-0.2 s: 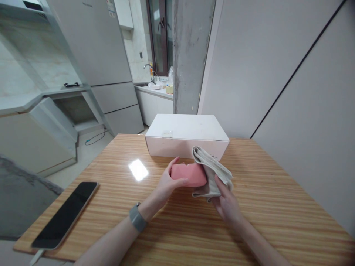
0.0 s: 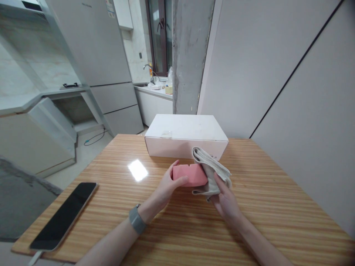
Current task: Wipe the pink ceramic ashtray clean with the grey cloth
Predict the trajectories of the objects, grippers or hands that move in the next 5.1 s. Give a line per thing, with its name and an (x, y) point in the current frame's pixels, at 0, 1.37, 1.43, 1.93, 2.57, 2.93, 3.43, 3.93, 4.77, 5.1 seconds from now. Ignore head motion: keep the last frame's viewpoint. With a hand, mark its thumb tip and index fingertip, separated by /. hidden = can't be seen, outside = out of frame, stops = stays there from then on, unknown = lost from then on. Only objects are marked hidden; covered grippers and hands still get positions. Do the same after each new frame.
pink ceramic ashtray: (190, 175) (192, 176) (195, 175) (194, 177) (190, 177) (188, 177) (198, 174) (192, 179) (197, 176) (195, 177)
left hand: (186, 174)/(181, 161) (182, 170)/(181, 161) (180, 168)/(183, 161) (184, 175)/(187, 162) (187, 175)/(181, 161) (189, 175)/(180, 161) (186, 173)/(179, 158) (191, 179)/(181, 159) (186, 170)/(180, 159) (185, 172)/(184, 162)

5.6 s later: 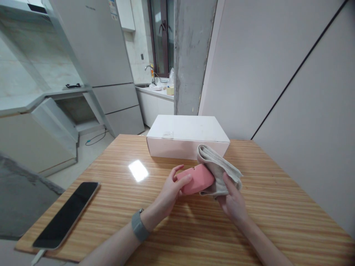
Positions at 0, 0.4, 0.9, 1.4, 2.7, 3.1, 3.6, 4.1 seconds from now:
pink ceramic ashtray: (195, 180) (197, 185) (199, 191) (191, 177) (191, 177) (190, 174) (194, 178) (190, 174)
grey cloth: (220, 171) (221, 171) (222, 171) hidden (213, 176) stops
left hand: (189, 174)/(185, 166) (185, 173)/(196, 177) (183, 172)/(204, 186) (181, 172)/(193, 169) (184, 172)/(185, 164) (185, 173)/(181, 162) (193, 183)/(190, 166) (194, 184)/(181, 161)

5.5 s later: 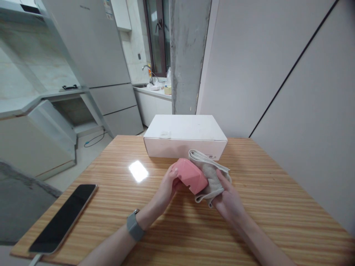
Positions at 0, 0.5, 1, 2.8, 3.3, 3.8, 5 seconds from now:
pink ceramic ashtray: (190, 176) (191, 178) (187, 175) (190, 179) (187, 176) (191, 174) (189, 186)
left hand: (179, 169)/(183, 164) (184, 176)/(187, 170) (191, 182)/(179, 162) (190, 183)/(182, 162) (193, 187)/(177, 157) (180, 168)/(181, 160) (176, 168)/(191, 169)
right hand: (214, 168)/(205, 166) (216, 169)/(204, 167) (213, 173)/(206, 170) (211, 173)/(202, 174) (211, 176)/(206, 174) unknown

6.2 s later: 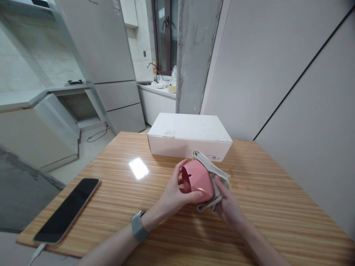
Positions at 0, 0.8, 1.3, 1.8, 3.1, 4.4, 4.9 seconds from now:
pink ceramic ashtray: (196, 182) (199, 183) (194, 180) (196, 180) (185, 169) (244, 180) (253, 183)
grey cloth: (216, 177) (216, 176) (210, 182) (216, 181) (219, 185) (295, 261) (288, 256)
left hand: (203, 196)/(188, 162) (208, 206)/(192, 161) (203, 193)/(185, 160) (202, 202)/(189, 157) (192, 182)/(177, 152) (259, 200)/(246, 164) (273, 196)/(257, 169)
right hand: (213, 175)/(201, 172) (217, 172)/(203, 169) (213, 173)/(198, 171) (216, 170)/(205, 168) (228, 167)/(220, 156) (281, 227)/(281, 209) (284, 223)/(281, 208)

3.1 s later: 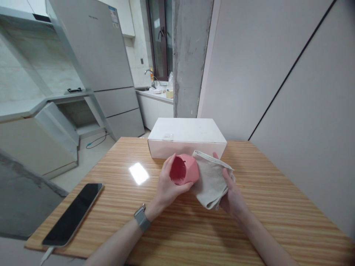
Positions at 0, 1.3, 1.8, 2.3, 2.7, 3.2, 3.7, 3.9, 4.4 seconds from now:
pink ceramic ashtray: (184, 170) (239, 178) (249, 181) (244, 180) stops
grey cloth: (211, 180) (277, 241) (275, 239) stops
left hand: (191, 182)/(176, 155) (252, 195)/(240, 163) (266, 192)/(251, 168) (241, 186)/(239, 177) (187, 218)/(183, 236) (187, 220)/(184, 236) stops
right hand: (223, 166)/(216, 156) (276, 221)/(276, 204) (278, 217)/(276, 204) (247, 199)/(243, 190) (190, 223)/(192, 234) (189, 225)/(190, 237) stops

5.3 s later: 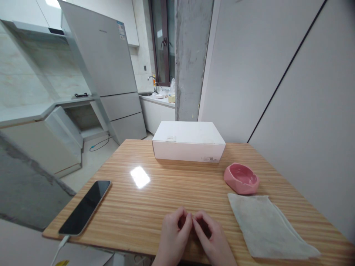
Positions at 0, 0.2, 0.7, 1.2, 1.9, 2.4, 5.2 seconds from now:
pink ceramic ashtray: (241, 179) (241, 179) (241, 179) (241, 179) (241, 179) (246, 178) (140, 169)
grey cloth: (266, 227) (266, 227) (266, 227) (266, 227) (266, 227) (266, 227) (257, 220)
right hand: (192, 219)/(190, 228) (192, 219)/(189, 228) (192, 220)/(191, 230) (201, 220)/(206, 234) (230, 219)/(230, 234) (228, 219)/(227, 235) unknown

